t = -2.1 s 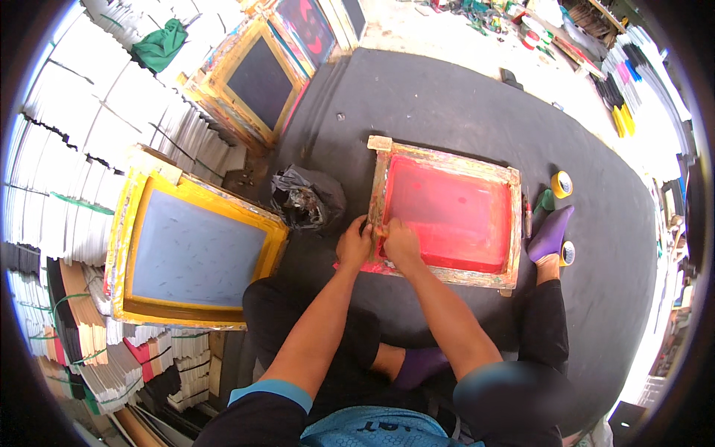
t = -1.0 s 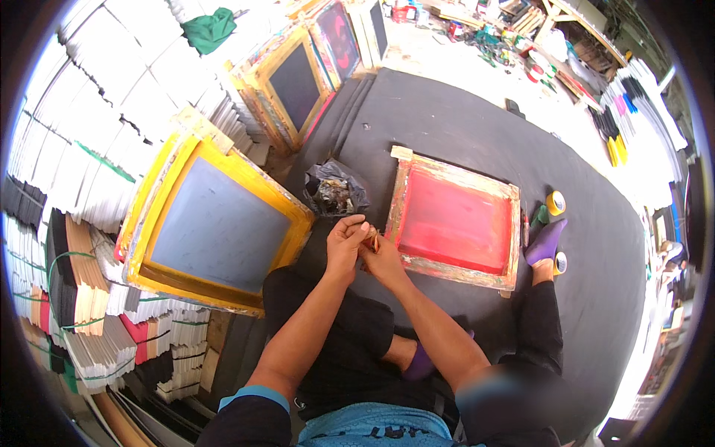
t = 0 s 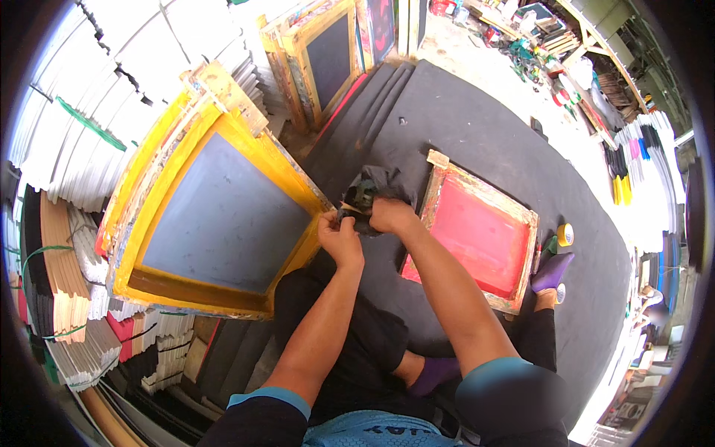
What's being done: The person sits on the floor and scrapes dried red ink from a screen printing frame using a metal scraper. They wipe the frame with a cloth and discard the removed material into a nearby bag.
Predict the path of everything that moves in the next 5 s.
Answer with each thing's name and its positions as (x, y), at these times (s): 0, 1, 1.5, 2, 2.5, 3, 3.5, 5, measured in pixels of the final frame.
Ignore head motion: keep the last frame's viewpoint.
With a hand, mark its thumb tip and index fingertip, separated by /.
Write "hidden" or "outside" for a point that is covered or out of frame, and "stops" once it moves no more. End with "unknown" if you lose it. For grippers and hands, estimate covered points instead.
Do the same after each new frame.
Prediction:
wooden screen printing frame with red mesh: (477, 237) (477, 237) (477, 237) (473, 240) (464, 250) stops
crumpled red-stained tape: (355, 208) (341, 204) (381, 216) hidden hidden hidden hidden hidden
left hand: (349, 216)/(341, 212) (337, 211)/(327, 208) (373, 230)/(364, 222) (422, 285)/(434, 264) (398, 281)/(407, 263) (450, 316)/(457, 295) (454, 319)/(464, 298) (477, 311)/(487, 301)
right hand: (376, 219)/(379, 212) (357, 218)/(364, 216) (409, 247)/(417, 241) (453, 289)/(464, 278) (473, 303)/(478, 301) (488, 304)/(490, 306) (494, 301)/(491, 307) (484, 310)/(489, 310)

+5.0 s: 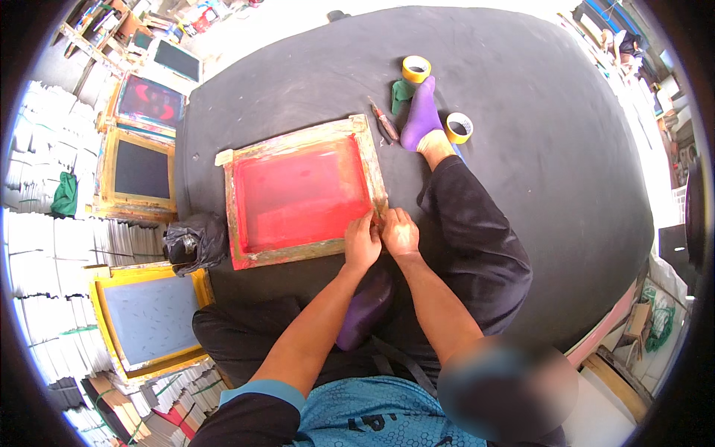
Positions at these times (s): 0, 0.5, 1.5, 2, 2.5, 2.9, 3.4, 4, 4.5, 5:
long ink-stained strip of brown tape: (380, 210) (372, 197) (370, 218) (371, 218) (374, 191) (382, 144) (369, 189) (339, 146) (328, 139) (324, 114)
left hand: (373, 227)/(372, 211) (377, 222)/(371, 208) (363, 216)/(366, 217) (364, 216)/(367, 216) (366, 215)/(366, 216) (364, 212)/(365, 212) (358, 175)/(369, 180) (338, 143)/(341, 144) (318, 134)/(324, 135) (304, 96)/(311, 105)
right hand: (382, 219)/(388, 215) (372, 179)/(376, 178) (383, 204)/(384, 196) (384, 199)/(387, 198) (392, 162)/(391, 159) (401, 149)/(400, 147) (378, 183)/(378, 180) (373, 199)/(379, 178) (371, 200)/(377, 180) (359, 180)/(367, 164)

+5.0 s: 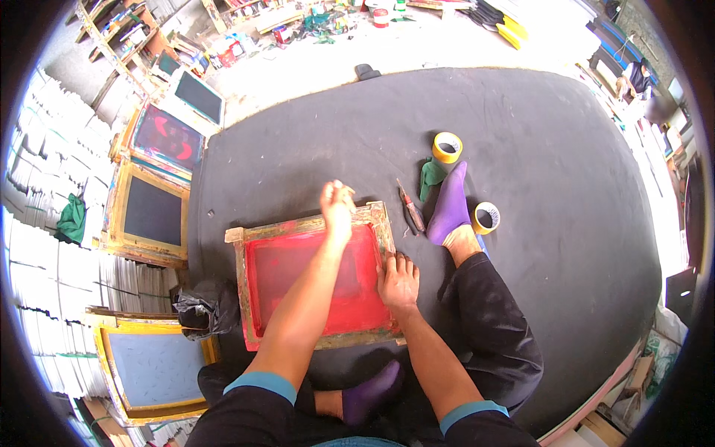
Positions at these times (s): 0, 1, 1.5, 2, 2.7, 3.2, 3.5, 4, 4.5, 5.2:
long ink-stained strip of brown tape: (349, 198) (372, 208) (373, 204) (372, 204) (362, 206) (362, 212) (332, 198) (279, 205) (252, 240) (250, 281)
left hand: (329, 176)/(335, 186) (370, 220)/(372, 215) (369, 220)/(370, 213) (372, 214)/(368, 210) (363, 215)/(361, 209) (353, 218)/(353, 211) (335, 199)/(335, 202) (270, 190)/(273, 197) (255, 245)/(250, 251) (226, 260)/(235, 271)

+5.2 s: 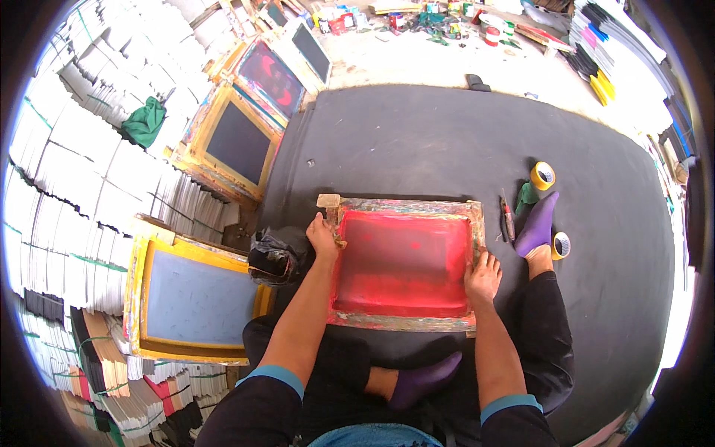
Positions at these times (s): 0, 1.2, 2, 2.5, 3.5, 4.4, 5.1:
long ink-stained strip of brown tape: (337, 239) (358, 283) (320, 243) (294, 263) (278, 263) stops
left hand: (319, 211)/(325, 225) (335, 257)/(346, 272) (290, 259)/(293, 257) (265, 268)/(257, 263) (307, 277)/(298, 271) (382, 308)/(375, 301) (383, 306)/(376, 298)
right hand: (471, 264)/(484, 248) (388, 211)/(398, 194) (323, 244)/(321, 241) (296, 256)/(300, 252) (371, 296)/(376, 289) (409, 230)/(413, 218) (404, 217)/(406, 214)

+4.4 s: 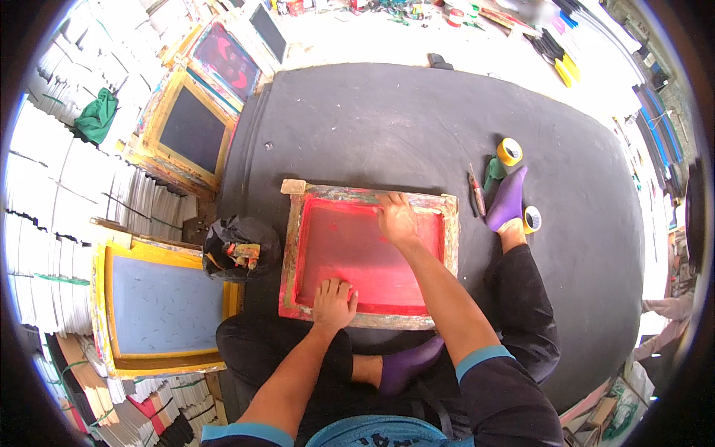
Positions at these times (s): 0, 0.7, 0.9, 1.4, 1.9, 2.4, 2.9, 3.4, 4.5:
left hand: (355, 293)/(348, 286) (357, 291)/(349, 284) (355, 243)/(343, 226) (357, 207)/(351, 189) (358, 207)/(350, 190) (355, 208)/(350, 191) (358, 207)/(350, 189) (359, 208)/(349, 189) (378, 202)/(375, 189)
right hand: (377, 210)/(380, 198) (370, 197)/(372, 194) (366, 195)/(368, 192) (367, 197)/(368, 193) (354, 189)/(367, 191) (352, 188)/(368, 195) (371, 192)/(384, 193) (382, 196)/(387, 194) (403, 205)/(405, 192)

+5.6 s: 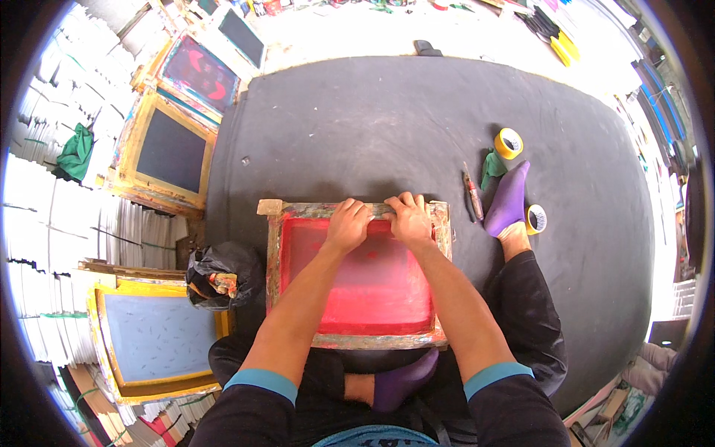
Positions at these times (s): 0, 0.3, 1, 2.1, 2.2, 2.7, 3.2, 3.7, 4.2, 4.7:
small whitish tape scrap: hidden (373, 228) (356, 192) (353, 190) (353, 190) (354, 191) (356, 193) hidden hidden hidden
left hand: (372, 217)/(368, 215) (371, 225)/(367, 223) (356, 194)/(352, 193) (352, 191)/(348, 191) (352, 191)/(348, 191) (354, 190)/(349, 190) (354, 191)/(350, 192) (305, 251)/(300, 250) (305, 262)/(301, 261) (307, 261)/(304, 259)
right hand: (388, 215)/(389, 202) (384, 218)/(384, 205) (377, 211)/(375, 208) (374, 220)/(374, 216) (375, 217)/(377, 214) (402, 201)/(406, 203) (443, 201)/(444, 200) (366, 210)/(368, 201) (358, 208)/(361, 207) (334, 224)/(338, 219)

